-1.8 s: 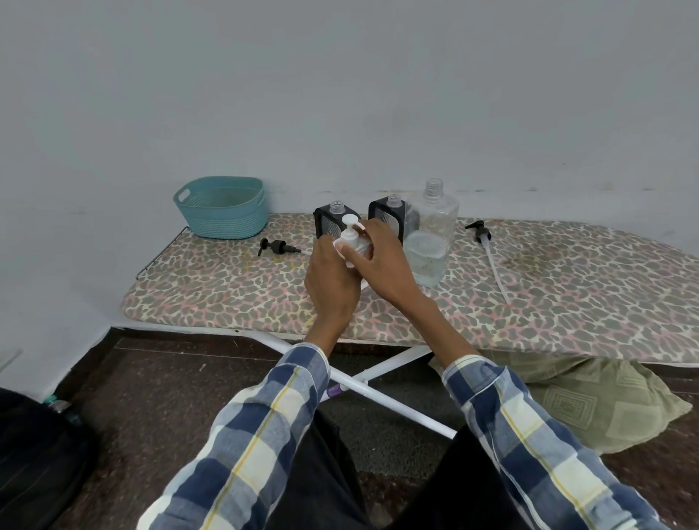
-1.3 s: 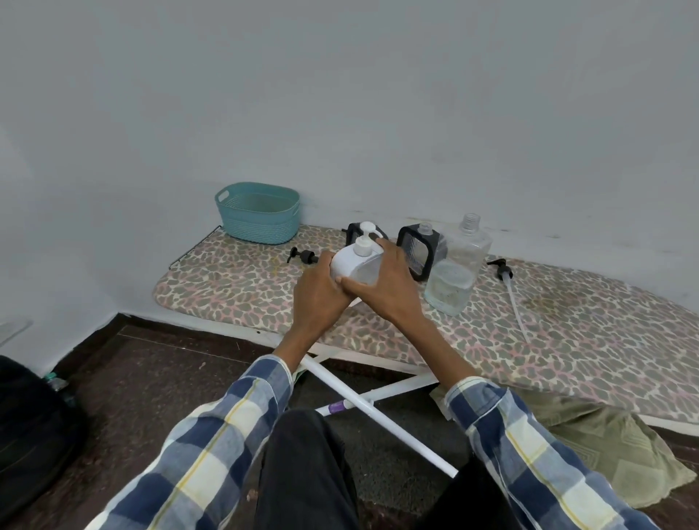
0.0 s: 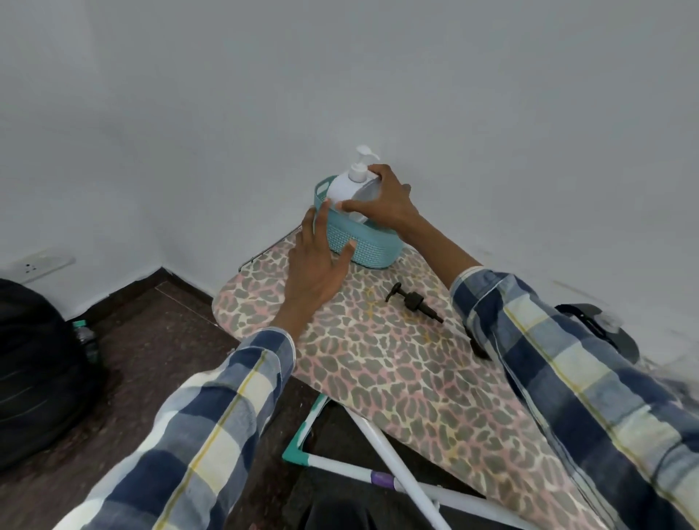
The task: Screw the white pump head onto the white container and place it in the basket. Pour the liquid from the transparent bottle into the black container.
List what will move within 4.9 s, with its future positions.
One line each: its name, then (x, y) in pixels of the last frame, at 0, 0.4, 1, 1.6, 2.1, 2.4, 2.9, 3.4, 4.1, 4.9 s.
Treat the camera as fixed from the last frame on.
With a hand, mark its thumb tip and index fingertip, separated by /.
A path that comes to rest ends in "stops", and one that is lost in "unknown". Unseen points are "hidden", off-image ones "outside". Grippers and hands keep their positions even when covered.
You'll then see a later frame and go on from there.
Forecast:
black square container: (478, 348) (478, 348) (478, 348) (478, 348) (478, 348) (478, 348) (510, 311) (502, 326) (521, 345) (537, 358)
transparent plastic bottle: (679, 377) (679, 377) (679, 377) (679, 377) (679, 377) (679, 377) (679, 377) (657, 389) (645, 385) (674, 395)
left hand: (349, 243)/(324, 202) (356, 252)/(325, 202) (356, 255)/(325, 204) (356, 252)/(323, 205) (508, 301)/(502, 276) (576, 327)/(555, 290) (564, 348)/(503, 302) (514, 346)/(494, 330) (542, 368)/(517, 317) (542, 351)/(531, 319)
right hand: (339, 202)/(368, 171) (335, 212)/(358, 183) (342, 219)/(359, 195) (409, 237)/(400, 230) (543, 302)/(524, 290) outside (651, 430)/outside (621, 428)/(684, 413) (625, 431)/(689, 412) (686, 465)/outside

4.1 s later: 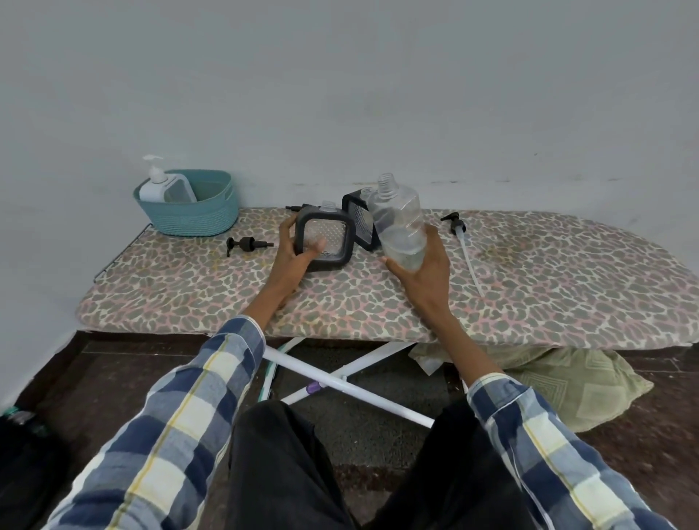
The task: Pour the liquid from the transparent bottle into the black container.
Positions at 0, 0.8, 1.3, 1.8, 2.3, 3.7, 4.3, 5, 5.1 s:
black square container: (324, 237) (330, 240) (327, 240) (334, 242) stops
left hand: (327, 244)/(305, 219) (312, 232)/(307, 215) (309, 239)/(318, 208) (332, 234)/(329, 208) stops
right hand: (382, 257)/(417, 227) (411, 258)/(429, 223) (413, 259)/(426, 220) (413, 260)/(424, 220) (415, 258)/(422, 221) (425, 246)/(423, 202) (427, 242)/(423, 198) stops

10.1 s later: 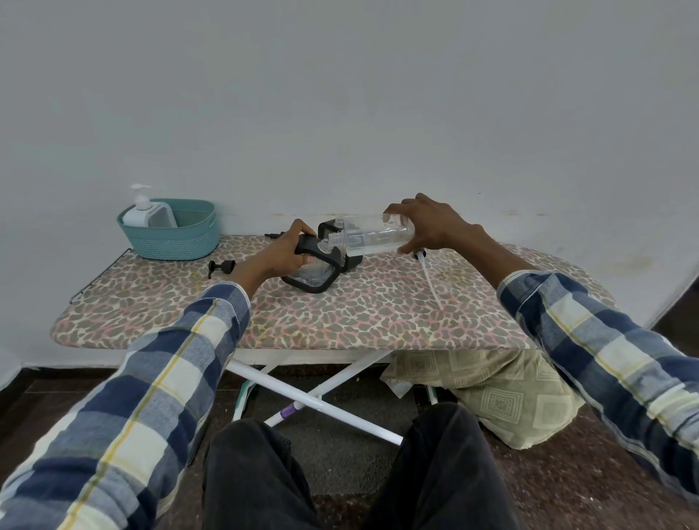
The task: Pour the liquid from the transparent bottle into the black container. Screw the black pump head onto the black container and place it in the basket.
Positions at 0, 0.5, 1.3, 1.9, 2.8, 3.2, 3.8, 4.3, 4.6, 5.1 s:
black square container: (315, 264) (315, 264) (315, 265) (314, 265) (299, 267) stops
left hand: (308, 257)/(311, 237) (309, 259)/(311, 237) (309, 257)/(311, 237) (308, 257)/(310, 237) (290, 263)/(282, 241) (285, 266)/(277, 245) (286, 265)/(274, 245) (286, 264)/(274, 245) (287, 265)/(279, 249) (223, 253)/(228, 279)
right hand: (396, 251)/(386, 215) (397, 251)/(386, 215) (398, 251)/(387, 216) (397, 251)/(385, 216) (368, 269)/(385, 240) (361, 267)/(385, 249) (362, 264)/(389, 254) (289, 271)/(309, 243) (289, 273)/(305, 254) (290, 274)/(307, 257)

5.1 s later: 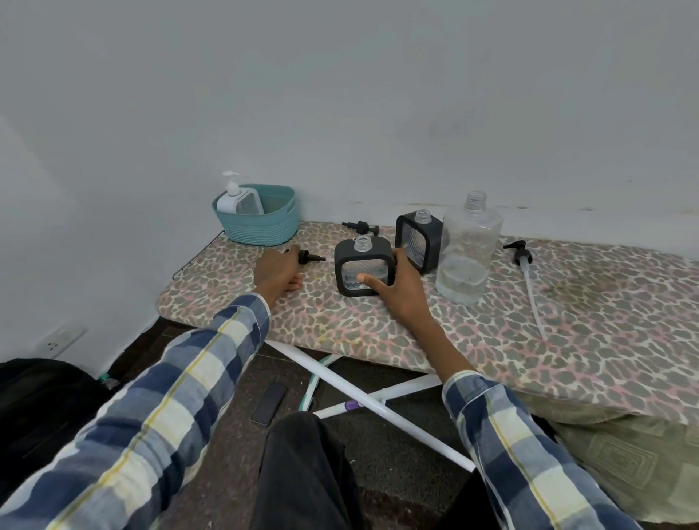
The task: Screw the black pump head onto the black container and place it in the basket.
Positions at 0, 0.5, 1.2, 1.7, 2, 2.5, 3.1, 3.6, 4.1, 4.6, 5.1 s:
black pump head: (303, 257) (314, 234) (313, 208) (351, 210) (365, 221) (361, 229) stops
left hand: (295, 244)/(299, 270) (319, 239)/(319, 248) (321, 212)/(322, 212) (354, 223)/(352, 208) (361, 239)/(367, 216) (374, 236)/(366, 234) (365, 233)/(362, 234) (354, 236)/(356, 229) (359, 243)/(367, 230) (358, 240)/(367, 233) (363, 238)/(366, 233)

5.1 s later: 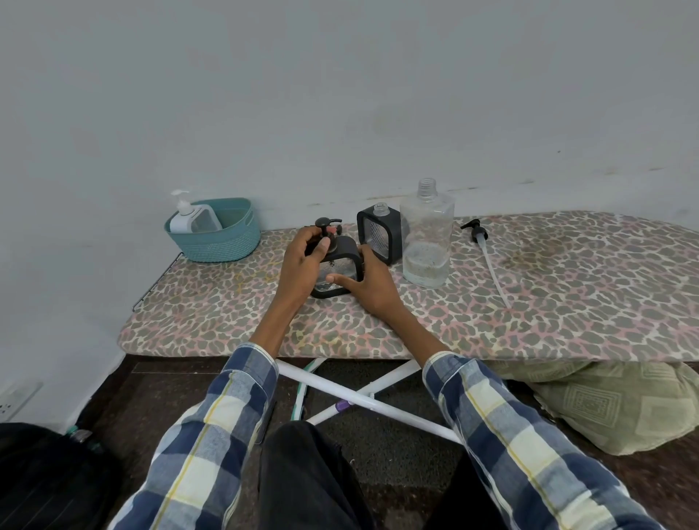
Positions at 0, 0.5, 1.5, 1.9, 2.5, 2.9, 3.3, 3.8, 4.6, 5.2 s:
black square container: (335, 268) (336, 268) (330, 270) (323, 264) (323, 274) (319, 272) stops
black pump head: (325, 234) (326, 234) (326, 238) (321, 235) (317, 236) (319, 238) (320, 237) (311, 240) stops
left hand: (326, 239)/(328, 233) (332, 242)/(323, 236) (330, 270)/(297, 221) (323, 260)/(298, 237) (324, 271)/(311, 244) (325, 264)/(309, 248) (323, 262)/(309, 254) (324, 262)/(303, 254) (326, 260)/(302, 254) (330, 290)/(301, 247)
right hand: (327, 276)/(346, 256) (329, 277)/(345, 253) (326, 251)/(327, 235) (316, 251)/(327, 233) (321, 252)/(319, 230) (311, 253)/(330, 235) (312, 253)/(333, 242) (306, 238)/(316, 225) (322, 242)/(318, 235) (305, 277)/(333, 239)

